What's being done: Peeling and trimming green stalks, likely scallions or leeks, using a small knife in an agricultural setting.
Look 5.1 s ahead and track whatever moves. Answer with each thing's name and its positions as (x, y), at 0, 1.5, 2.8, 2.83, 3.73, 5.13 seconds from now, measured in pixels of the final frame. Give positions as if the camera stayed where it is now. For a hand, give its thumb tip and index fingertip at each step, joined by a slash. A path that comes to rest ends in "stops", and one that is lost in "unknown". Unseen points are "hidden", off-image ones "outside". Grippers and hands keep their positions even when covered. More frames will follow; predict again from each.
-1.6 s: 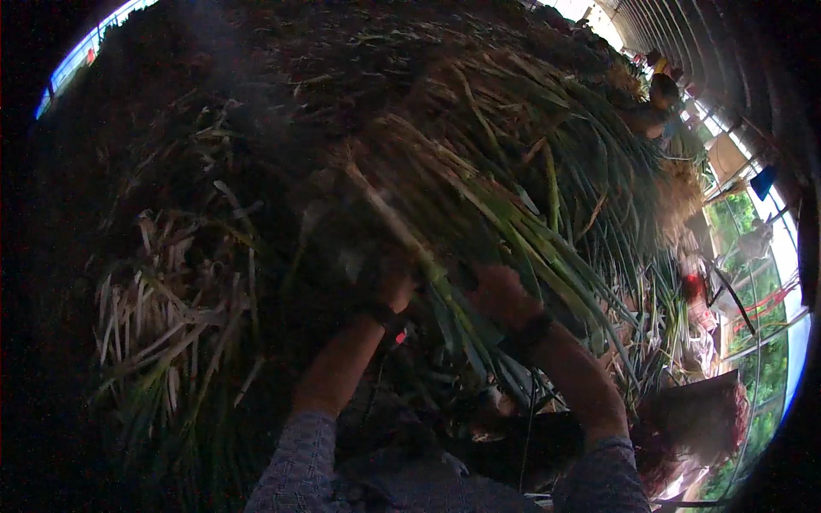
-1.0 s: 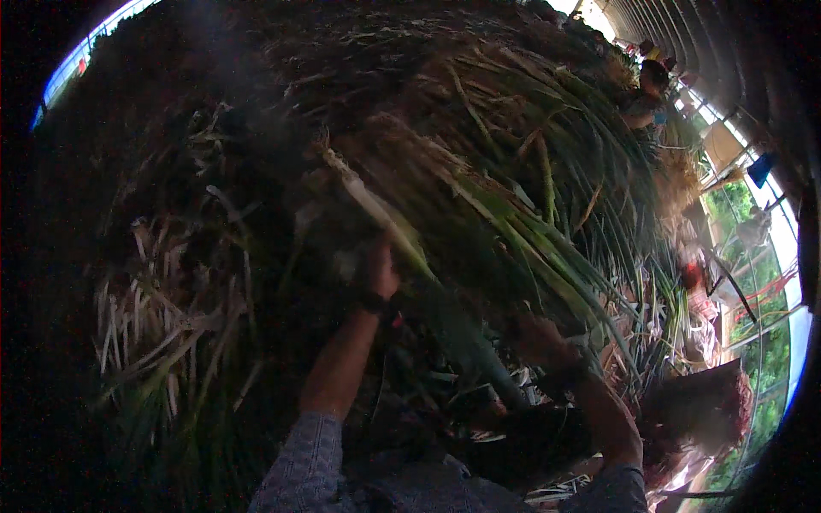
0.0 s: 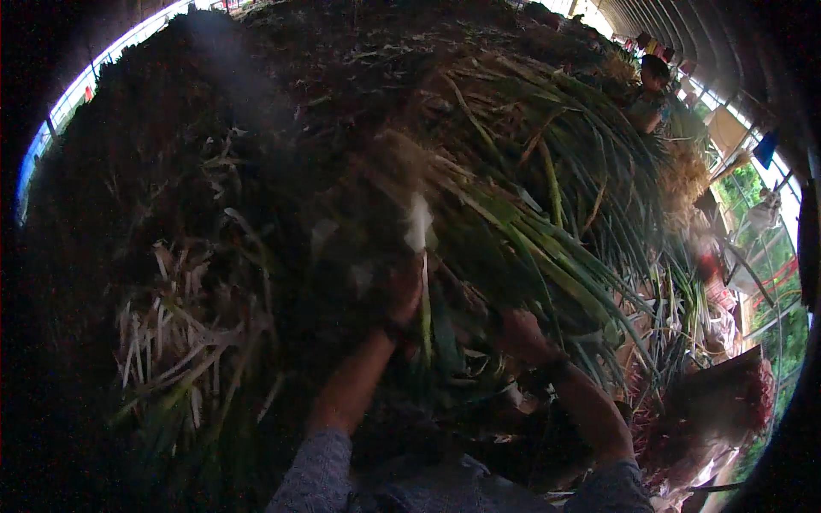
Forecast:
leek with white stem and green leaves: (423, 289) (402, 291) (402, 295) (404, 294) (404, 283) (416, 284)
small knife: (467, 295) (456, 282) (457, 278) (459, 277) (452, 258) (425, 265)
left hand: (417, 258)/(419, 258) (399, 270)/(408, 265) (390, 243)/(392, 242) (391, 241)/(392, 239) (392, 219)/(391, 216) (356, 187)/(349, 184)
right hand: (489, 327)/(492, 313) (473, 289)/(482, 283) (476, 301)/(481, 289) (477, 301)/(482, 290) (469, 277)/(474, 265) (418, 308)/(421, 293)

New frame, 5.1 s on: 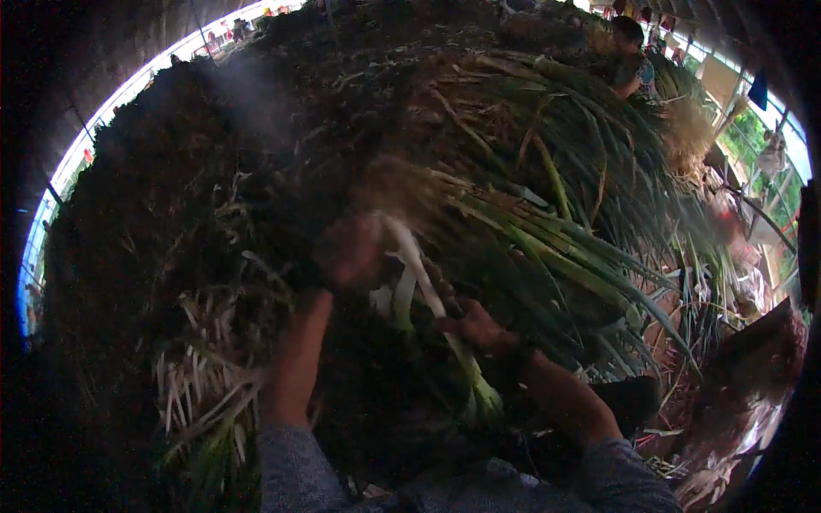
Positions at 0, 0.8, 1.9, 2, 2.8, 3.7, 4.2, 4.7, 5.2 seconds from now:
leek with white stem and green leaves: (434, 303) (424, 328) (418, 333) (416, 333) (453, 349) (449, 352) (449, 343) (444, 345) (437, 335)
small knife: (440, 283) (446, 310) (462, 313) (460, 313) hidden hidden hidden hidden (492, 302)
left hand: (363, 218)/(356, 215) (382, 268)/(403, 256) (370, 242)/(379, 241) (369, 244)/(378, 240) (449, 279)/(452, 281) (441, 285)/(450, 292) (433, 278)/(440, 282) (418, 266)/(443, 270) (406, 259)/(420, 260)
right hand: (437, 326)/(440, 310) (466, 350)/(474, 329) (494, 349)/(500, 328) (495, 347)/(500, 326) (529, 265)/(530, 242) (526, 285)/(515, 261) (509, 258)/(518, 236) (543, 280)/(543, 262) (525, 325)/(525, 312)

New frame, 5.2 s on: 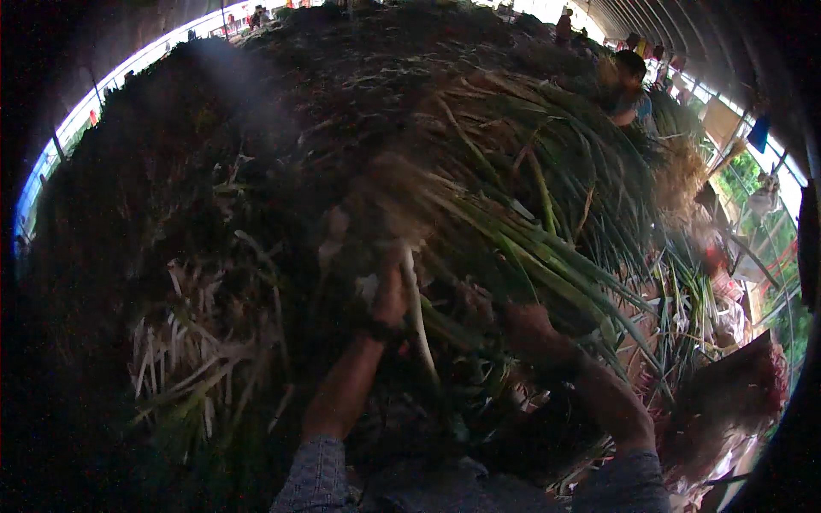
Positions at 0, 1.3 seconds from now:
leek with white stem and green leaves: (418, 323) (426, 303)
small knife: (472, 300) (495, 289)
left hand: (397, 248)/(409, 251) (393, 243)/(388, 235)

